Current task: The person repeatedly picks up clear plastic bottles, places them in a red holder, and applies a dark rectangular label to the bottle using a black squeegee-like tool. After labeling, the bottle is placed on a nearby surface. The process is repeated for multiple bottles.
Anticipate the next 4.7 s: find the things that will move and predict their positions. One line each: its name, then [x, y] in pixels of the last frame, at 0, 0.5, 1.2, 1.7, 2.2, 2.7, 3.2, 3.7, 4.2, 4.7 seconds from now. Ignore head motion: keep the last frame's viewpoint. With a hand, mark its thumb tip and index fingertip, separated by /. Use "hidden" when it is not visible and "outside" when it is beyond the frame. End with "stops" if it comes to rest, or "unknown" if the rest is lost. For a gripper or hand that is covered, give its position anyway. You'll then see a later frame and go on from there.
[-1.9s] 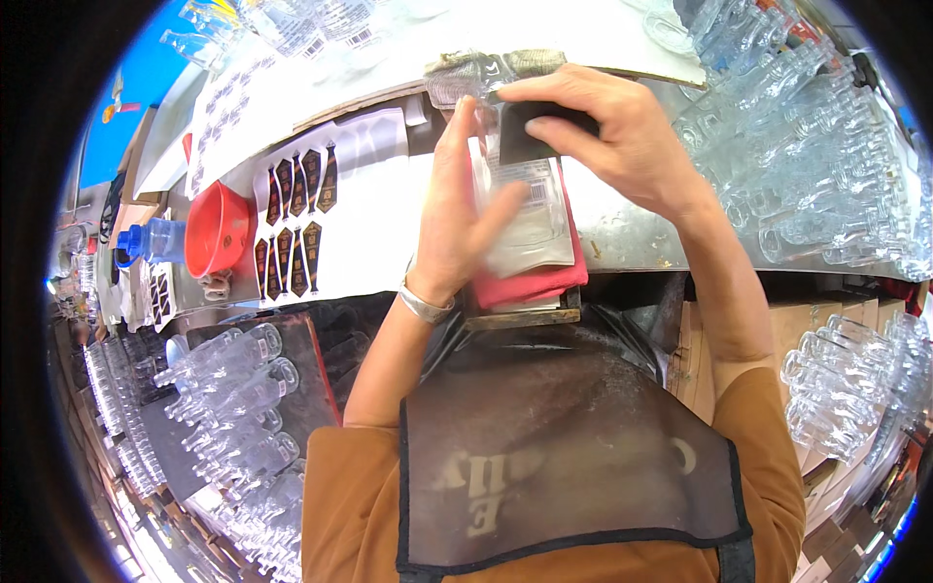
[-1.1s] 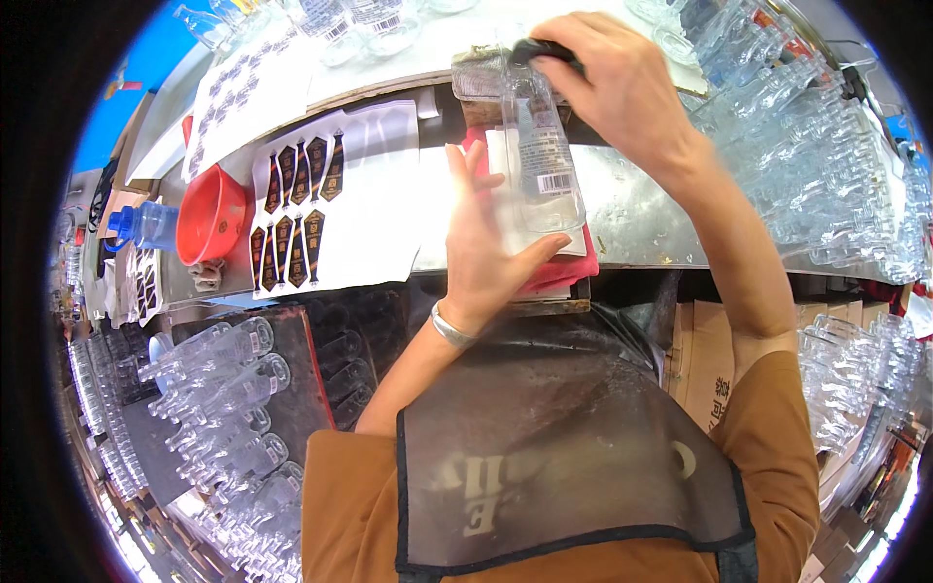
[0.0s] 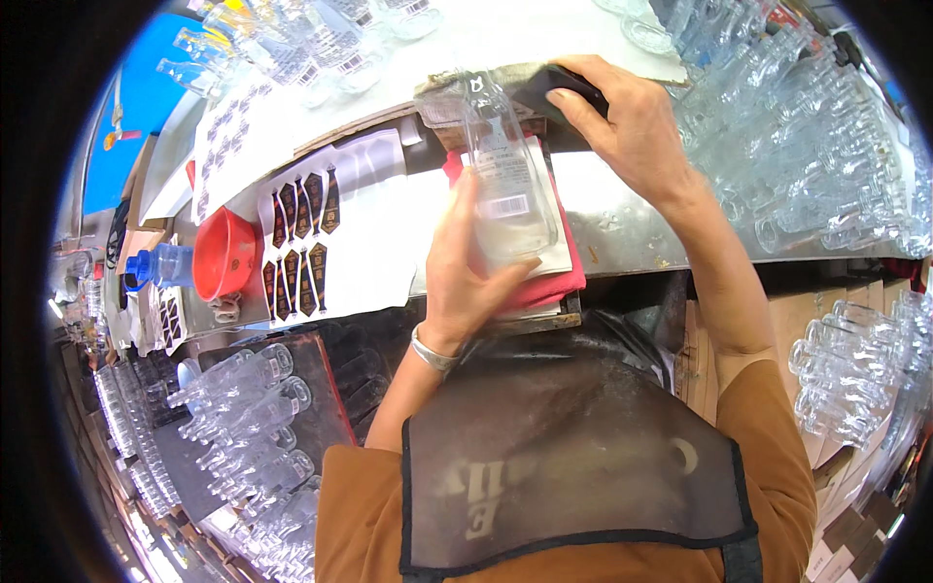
black squeegee card: [561, 90] [556, 94] [549, 100] [577, 270] [612, 221] outside outside [702, 19] [590, 174] [580, 299]
clear bottle: [504, 178] [516, 210] [516, 182] [498, 184] [544, 201] outside outside stops
clear bottle: hidden hidden hidden outside outside outside outside outside [506, 167] [498, 159]
left hand: [526, 261]/[466, 171] [546, 250]/[458, 174] [515, 267]/[443, 183] [477, 142]/[464, 129] [553, 226]/[493, 132] [471, 203]/[441, 153] [476, 211]/[456, 163] [506, 225]/[488, 173] [497, 167]/[475, 130] [508, 221]/[475, 171]
right hand: [559, 92]/[557, 65] [468, 163]/[474, 150] [530, 108]/[528, 89] [571, 272]/[552, 247] [540, 128]/[536, 94] outside unknown

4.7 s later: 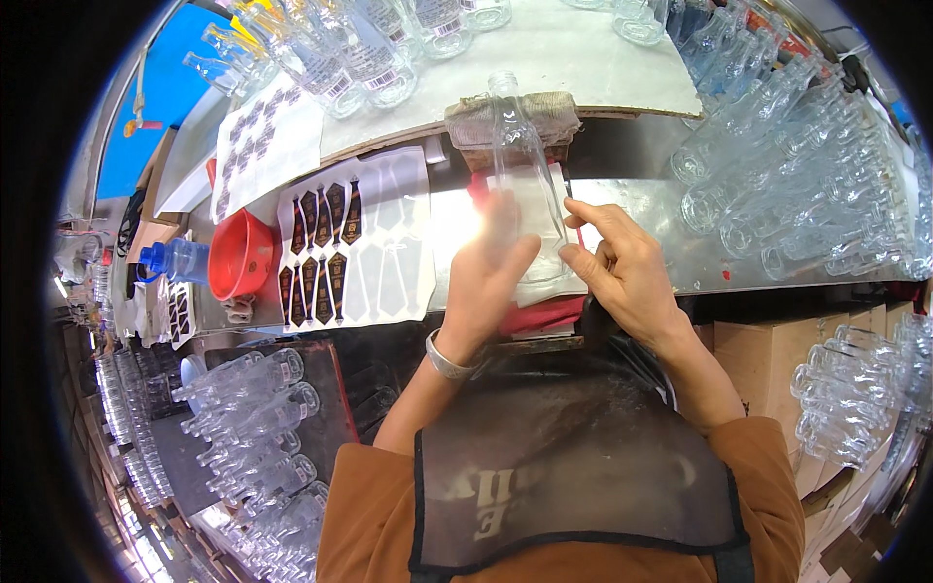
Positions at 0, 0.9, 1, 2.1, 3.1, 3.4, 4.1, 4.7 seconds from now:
black squeegee card: [596, 321] [639, 306] [642, 305] [638, 309] [587, 294] [588, 294] [601, 303] [601, 303]
clear bottle: [525, 182] [533, 193] [533, 193] [533, 193] [527, 193] [527, 194] stops
dark tie-shaped label: [337, 277] [374, 248] [375, 251] [534, 190] [531, 198] stops
left hand: [532, 243]/[502, 192] [443, 293]/[401, 250] [442, 327]/[402, 266] [537, 239]/[537, 221] [525, 206]/[519, 140] [526, 203]/[516, 137] [530, 243]/[492, 180] [526, 241]/[493, 179]
right hand: [568, 247]/[569, 202] [619, 239]/[614, 221] [621, 234]/[616, 216] [615, 247]/[613, 227] [545, 229]/[553, 185] [546, 226]/[553, 185] [554, 232]/[555, 201] [556, 230]/[554, 196]

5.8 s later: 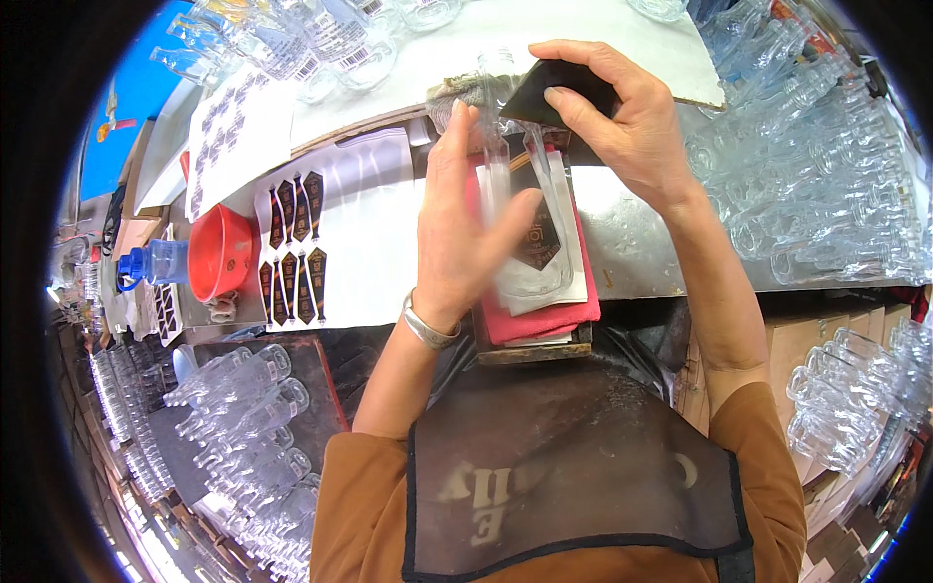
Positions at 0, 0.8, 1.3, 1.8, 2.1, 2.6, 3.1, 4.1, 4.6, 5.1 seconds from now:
black squeegee card: [551, 92] [538, 82] [607, 184] [593, 209] [607, 250] [599, 294] [536, 108] [547, 132] [568, 111] [505, 325]
clear bottle: [525, 201] [527, 197] [525, 197] [526, 201] [522, 200] [522, 192] [529, 200] [522, 198] [525, 197] [517, 175]
dark tie-shaped label: [532, 211] [535, 209] [527, 207] [527, 202] [524, 200] [521, 191] [535, 203] [525, 202] [526, 198] [531, 189]
left hand: [529, 194]/[459, 104] [519, 177]/[457, 117] [505, 109]/[499, 162] [498, 127]/[515, 158] [474, 158]/[503, 160] [512, 229]/[497, 184] [519, 232]/[498, 184] [528, 290]/[459, 187] [527, 289]/[477, 193] [543, 291]/[483, 200]
right hand: [560, 97]/[537, 57] [542, 83]/[512, 47] [588, 114]/[565, 132] [523, 135]/[537, 172] [546, 175]/[540, 186] [543, 232]/[548, 210] [555, 114]/[531, 74] [563, 157]/[546, 129] [574, 129]/[564, 94] [524, 297]/[512, 284]

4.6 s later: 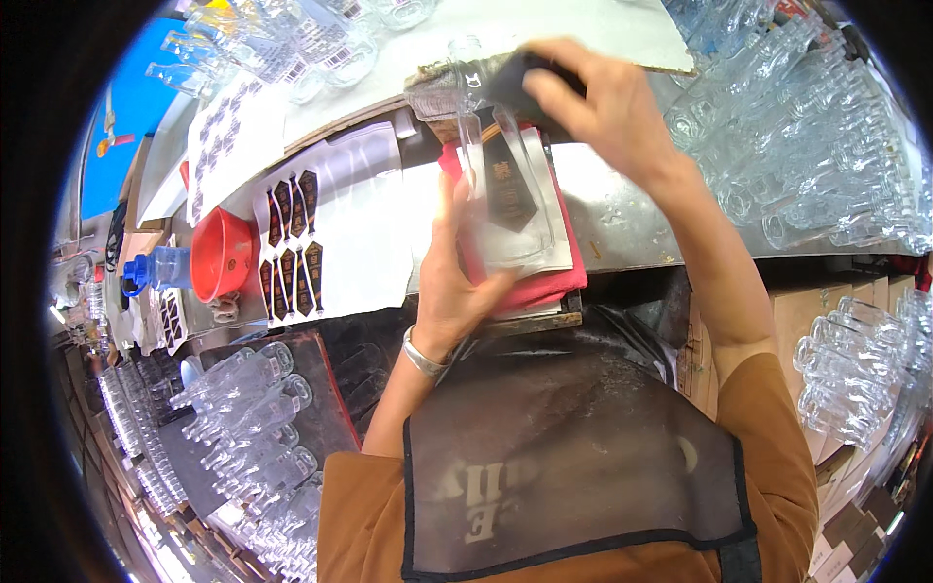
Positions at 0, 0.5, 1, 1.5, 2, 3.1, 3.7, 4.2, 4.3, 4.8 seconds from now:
black squeegee card: [525, 87] [482, 293] [509, 129] [599, 231] hidden hidden hidden [587, 255] [575, 248] [562, 225]
clear bottle: [501, 178] [492, 157] [492, 177] [507, 175] [503, 164] [519, 159] [496, 155] [492, 160] stops
dark tie-shaped label: [504, 181] [507, 171] [502, 184] [481, 171] [503, 164] [516, 173] [499, 168] hidden hidden hidden
clear barcode label: hidden hidden hidden hidden hidden [247, 163] [392, 121] [492, 181] [496, 183] [491, 172]
left hand: [510, 265]/[452, 176] [525, 265]/[458, 181] [524, 261]/[435, 171] [535, 255]/[430, 158] [508, 252]/[468, 178] [282, 175]/[244, 154] [406, 182]/[386, 130] [486, 209]/[483, 151] [487, 205]/[480, 145] [490, 194]/[483, 132]
right hand: [531, 103]/[520, 73] [500, 264]/[486, 252] [526, 146]/[514, 126] [579, 169]/[549, 206] [545, 232]/[550, 198] [598, 211]/[593, 181] [540, 252]/[544, 190] [534, 182]/[532, 155] [517, 170]/[519, 147] [500, 150]/[509, 139]

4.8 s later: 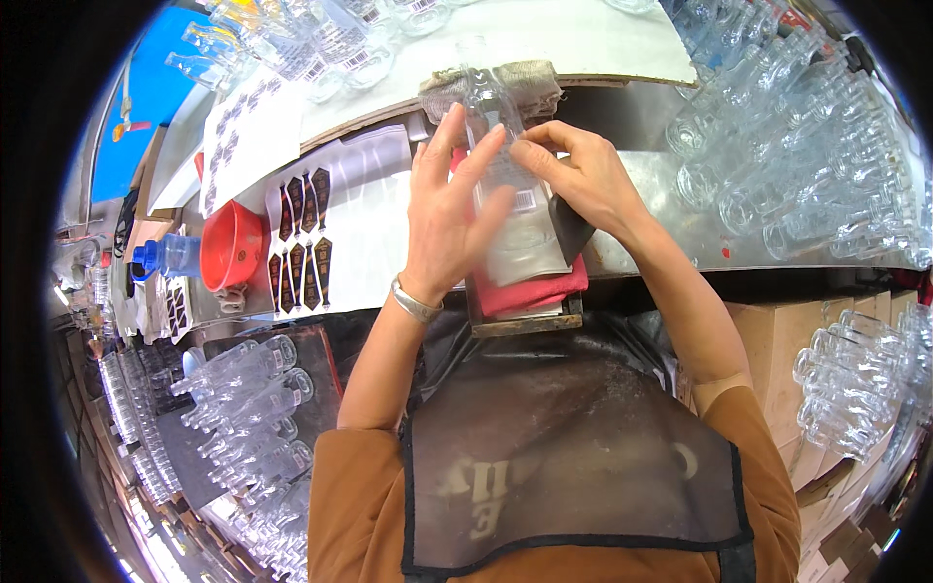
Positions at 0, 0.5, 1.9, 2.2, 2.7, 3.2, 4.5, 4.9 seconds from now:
black squeegee card: [571, 227] [599, 256] [544, 104] [517, 142] [475, 205] [515, 185] hidden [528, 180]
clear bottle: [504, 160] [508, 164] [521, 172] [526, 159] [519, 145] [517, 164] [516, 151] [511, 172]
clear barcode label: [506, 172] [511, 172] [518, 175] [526, 174] [519, 168] [512, 163] [515, 156] [514, 182]
left hand: [504, 193]/[501, 132] [496, 195]/[490, 136] [522, 240]/[475, 151] [535, 255]/[456, 166] [542, 258]/[437, 175] [519, 261]/[466, 178] [529, 260]/[444, 178] [486, 234]/[441, 162]
right hand: [516, 151]/[525, 142] [536, 189]/[539, 153] [554, 108]/[542, 84] [531, 212]/[512, 202] [499, 175]/[496, 158] [555, 196]/[540, 175] [507, 198]/[497, 189] [558, 166]/[543, 139]

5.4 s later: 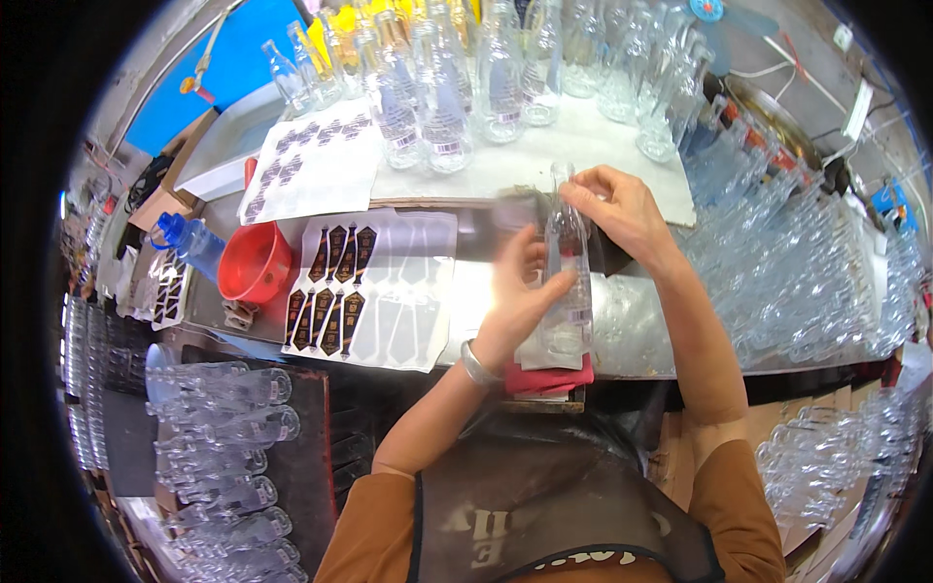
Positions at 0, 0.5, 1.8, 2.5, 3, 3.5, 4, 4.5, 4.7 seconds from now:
black squeegee card: [611, 254] [708, 157] [712, 169] [597, 389] [599, 386] [613, 386] [616, 388] hidden hidden
clear bottle: [567, 277] [594, 177] [551, 124] stops
clear bottle: [671, 114] hidden [658, 160] [553, 263] [549, 268] stops
dark tie-shaped label: [364, 248] [364, 248] [364, 248] [364, 248] [364, 248] [394, 268] [406, 292] [415, 347] [443, 329]
clear barcode label: [577, 294] hidden [558, 117] [558, 117] [558, 117] [558, 117] hidden hidden hidden
left hand: [567, 277]/[532, 229] [541, 311]/[514, 247] [547, 317]/[532, 263] [558, 318]/[529, 262] [530, 309]/[507, 258] [451, 299]/[423, 260] [448, 335]/[422, 294] [427, 374]/[430, 362] [441, 323]/[451, 324]
right hand: [572, 191]/[577, 190] [666, 74]/[668, 97] [677, 93]/[694, 79] [579, 325]/[579, 298] [584, 330]/[586, 299] [605, 332]/[605, 311] [603, 334]/[605, 310] [571, 351]/[581, 302] [575, 349]/[581, 302]

